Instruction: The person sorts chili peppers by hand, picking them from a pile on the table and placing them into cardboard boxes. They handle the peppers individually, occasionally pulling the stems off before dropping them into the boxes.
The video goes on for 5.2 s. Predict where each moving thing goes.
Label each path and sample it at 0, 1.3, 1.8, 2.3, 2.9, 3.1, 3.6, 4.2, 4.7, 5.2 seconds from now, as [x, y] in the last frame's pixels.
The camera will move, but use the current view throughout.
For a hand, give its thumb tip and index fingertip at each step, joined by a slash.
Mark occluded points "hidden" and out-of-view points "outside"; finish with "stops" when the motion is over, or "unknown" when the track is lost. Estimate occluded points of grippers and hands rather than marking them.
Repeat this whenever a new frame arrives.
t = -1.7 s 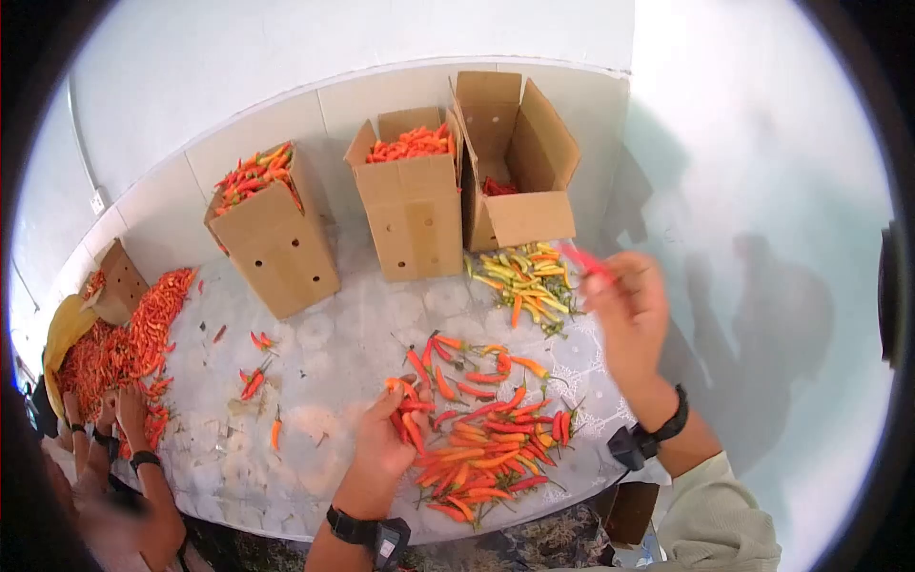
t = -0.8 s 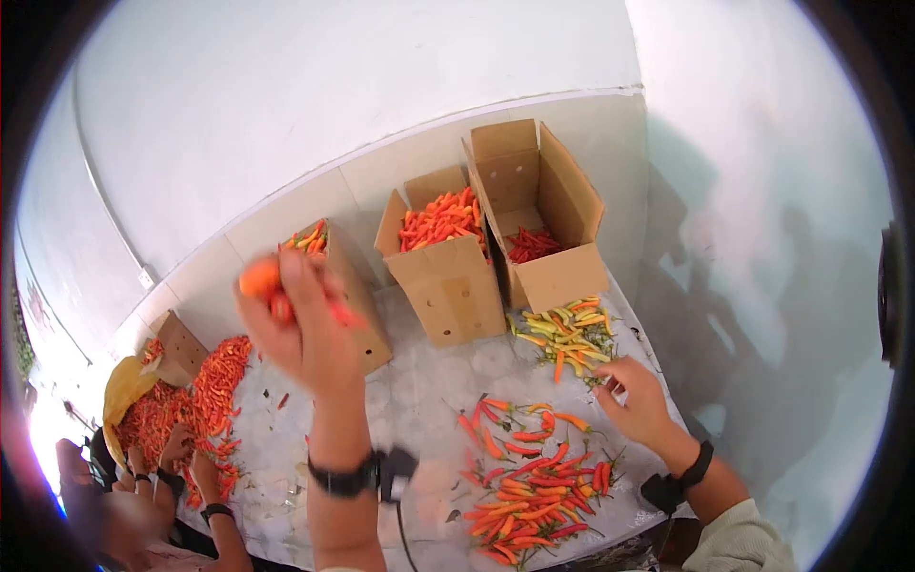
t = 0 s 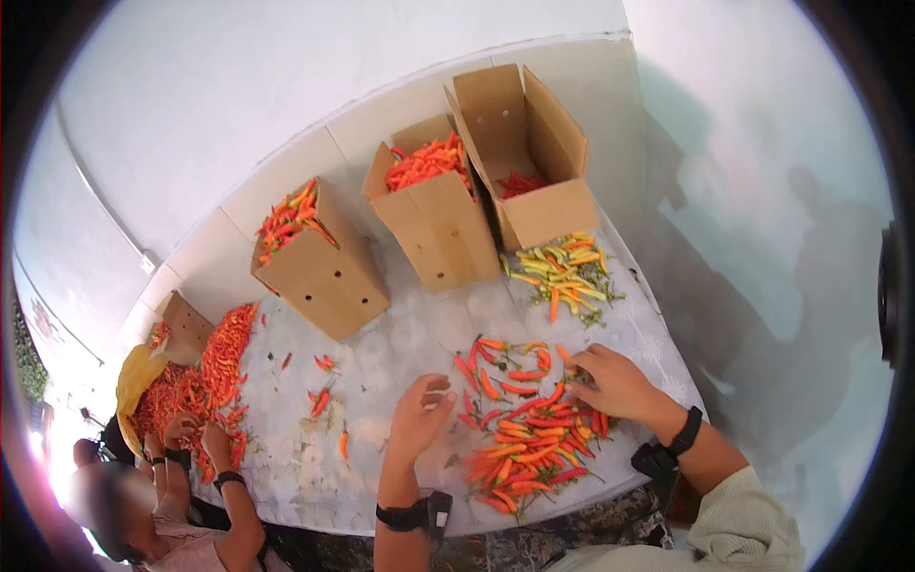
bunch of orange and red chili peppers: hidden [521, 403] [505, 409] [506, 419] [481, 396] [477, 395] [467, 389] [469, 400] stops
left hand: [453, 398]/[443, 378] [510, 414]/[507, 407] [514, 418]/[507, 400] [513, 425]/[511, 413] [473, 391]/[488, 387] [471, 393]/[480, 387] [464, 390]/[479, 384] [448, 386]/[474, 382] [479, 404]/[485, 397] [462, 394]/[478, 383]
right hand: [573, 389]/[574, 369] [526, 411]/[518, 392] [526, 406]/[525, 397] [522, 415]/[526, 409] [552, 402]/[556, 387] [564, 418]/[566, 406] [532, 440]/[532, 427] [530, 400]/[533, 391] [516, 422]/[519, 415] [544, 399]/[550, 388]

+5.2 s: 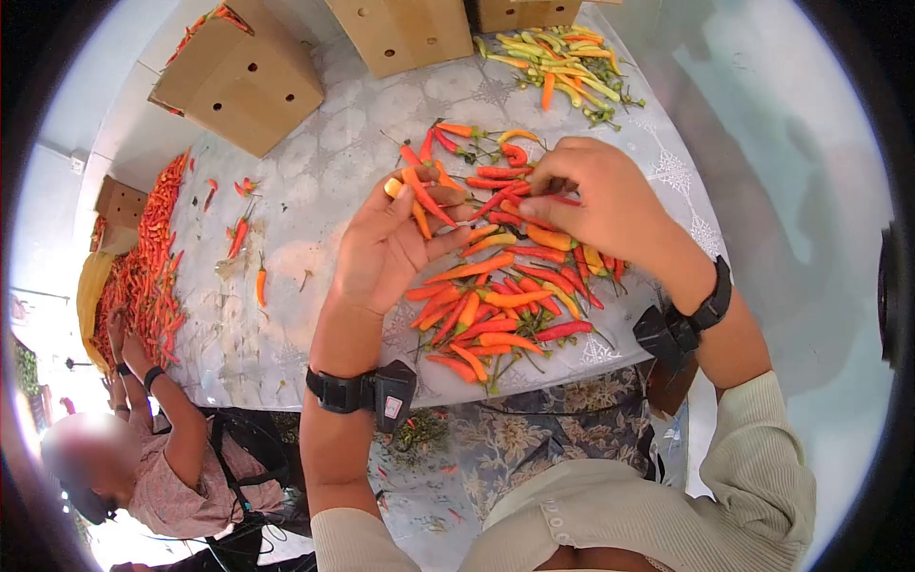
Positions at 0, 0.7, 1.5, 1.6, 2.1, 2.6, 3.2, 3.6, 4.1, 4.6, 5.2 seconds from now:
bunch of orange and red chili peppers: [416, 199] [440, 204] [463, 230] [463, 230] [460, 228] [455, 219] [453, 221] [468, 223] [460, 226] [462, 228] [446, 216]
left hand: [404, 186]/[432, 171] [455, 217]/[460, 206] [485, 248]/[489, 221] [487, 251]/[490, 225] [488, 242]/[485, 224] [481, 239]/[470, 220] [483, 241]/[472, 212] [490, 239]/[480, 214] [486, 240]/[472, 214] [493, 241]/[478, 219] [479, 232]/[469, 203]
right hand: [537, 205]/[547, 189] [524, 243]/[510, 217] [501, 225]/[507, 220] [499, 221]/[506, 223] [505, 238]/[527, 226] [502, 233]/[527, 223] [515, 230]/[517, 220] [515, 229]/[522, 219] [516, 232]/[508, 222] [519, 228]/[507, 215] [509, 222]/[500, 209]

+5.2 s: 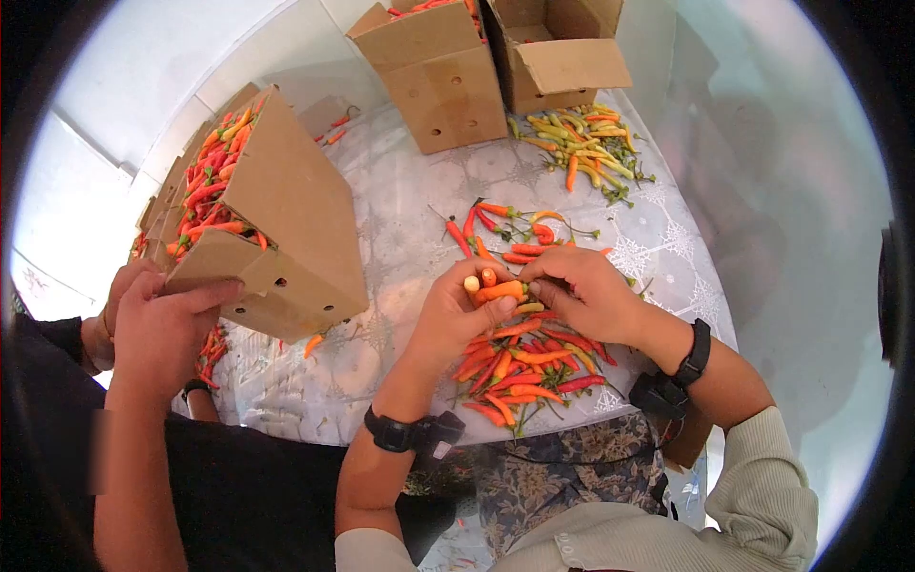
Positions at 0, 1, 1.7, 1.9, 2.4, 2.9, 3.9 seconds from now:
bunch of orange and red chili peppers: [488, 286] [492, 296] [497, 301] [496, 302] [487, 297] [448, 270] [446, 273]
left hand: [514, 300]/[506, 276] [517, 312]/[508, 291] [527, 317]/[516, 297] [524, 320]/[513, 299] [514, 309]/[502, 280] [459, 265]/[465, 249] [444, 256]/[458, 253]
right hand: [537, 293]/[530, 281] [537, 301]/[533, 288] [544, 305]/[540, 295] [545, 307]/[543, 300] [543, 296]/[532, 290] [637, 167]/[643, 149] [557, 244]/[552, 231]

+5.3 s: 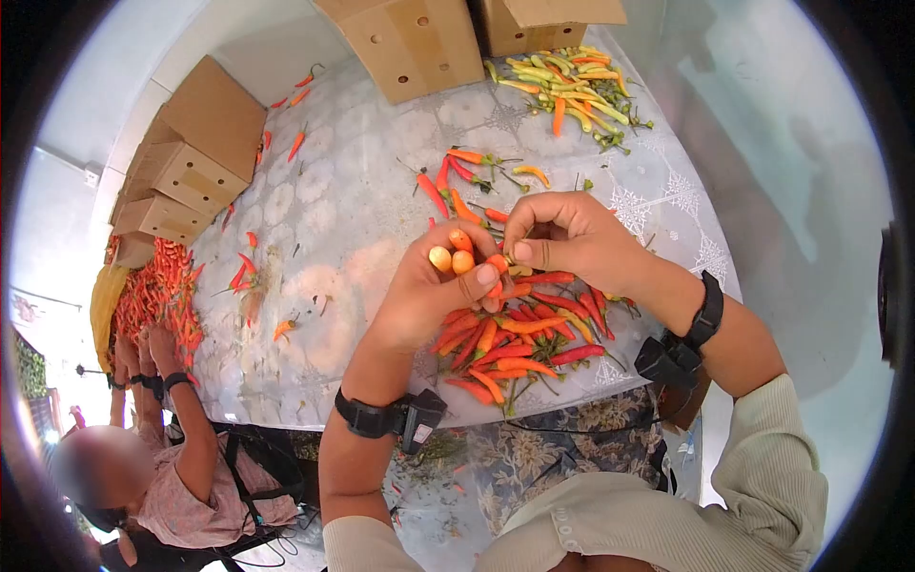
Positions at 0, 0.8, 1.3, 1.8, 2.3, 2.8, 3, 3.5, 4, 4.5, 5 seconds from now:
bunch of orange and red chili peppers: [460, 257] [402, 239] [416, 235] [455, 252] [407, 235] [466, 257] [465, 256] [464, 261] [468, 269] [439, 255] [464, 266]
left hand: [495, 266]/[489, 258] [416, 225]/[419, 207] [449, 234]/[445, 214] [489, 267]/[477, 232] [422, 220]/[420, 206] [502, 268]/[493, 242] [500, 267]/[492, 239] [492, 268]/[495, 250] [496, 284]/[498, 262] [467, 266]/[470, 241] [499, 278]/[496, 261]
right hand: [511, 254]/[508, 255] [573, 178]/[560, 156] [540, 212]/[541, 201] [515, 262]/[512, 246] [546, 235]/[543, 219] [519, 261]/[514, 235] [519, 252]/[515, 233] [514, 236]/[514, 248] [519, 239]/[513, 253] [633, 112]/[640, 106] [514, 260]/[515, 247]

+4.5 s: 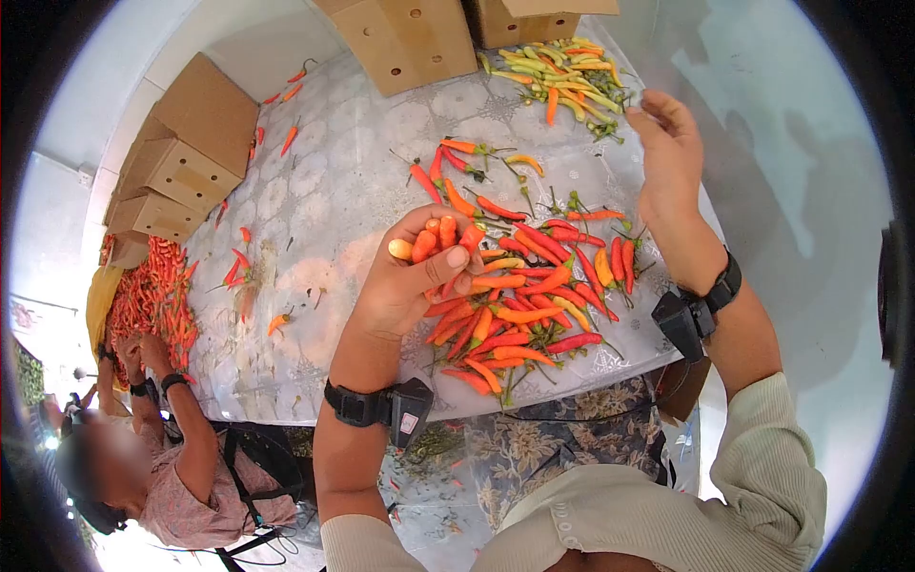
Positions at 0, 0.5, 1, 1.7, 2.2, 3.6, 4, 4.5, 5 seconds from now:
bunch of orange and red chili peppers: [433, 242] [458, 253] [394, 216] [350, 209] [385, 222] [445, 245] [455, 258] [454, 248] [461, 243]
left hand: [461, 252]/[464, 228] [494, 265]/[490, 248] [422, 203]/[417, 202] [372, 190]/[370, 194] [408, 210]/[410, 210] [486, 259]/[482, 235] [488, 274]/[487, 245] [496, 261]/[487, 238] [497, 254]/[490, 233]
right hand: [626, 99]/[633, 94] [508, 246]/[510, 233] [536, 168]/[537, 146] [447, 212]/[441, 189] [522, 251]/[495, 234] [499, 241]/[508, 234] [507, 248]/[505, 250] [490, 237]/[488, 229] [509, 227]/[516, 217]

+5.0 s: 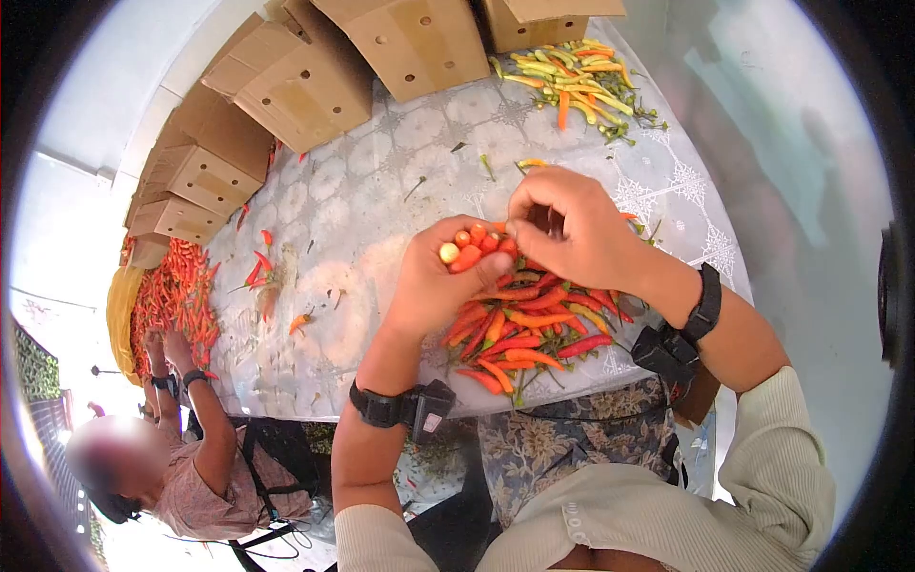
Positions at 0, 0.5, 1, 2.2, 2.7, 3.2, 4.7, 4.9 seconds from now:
bunch of orange and red chili peppers: [473, 247] [397, 230] [416, 229] [438, 238] [453, 242] [466, 260] [429, 240] [419, 237]
long red chili pepper: hidden hidden hidden [499, 194] [487, 228] [502, 258] [442, 222] [432, 223]
left hand: [507, 258]/[501, 237] [374, 203]/[394, 183] [359, 202]/[418, 176] [377, 200]/[452, 181] [385, 198]/[475, 187] [420, 208]/[499, 209] [400, 202]/[438, 193] [387, 201]/[425, 190]
right hand: [518, 232]/[525, 222] [535, 248]/[530, 231] [524, 275]/[520, 252] [517, 213]/[537, 201] [507, 221]/[516, 202] [508, 214]/[520, 215] [700, 89]/[709, 76] [576, 159]/[568, 146]

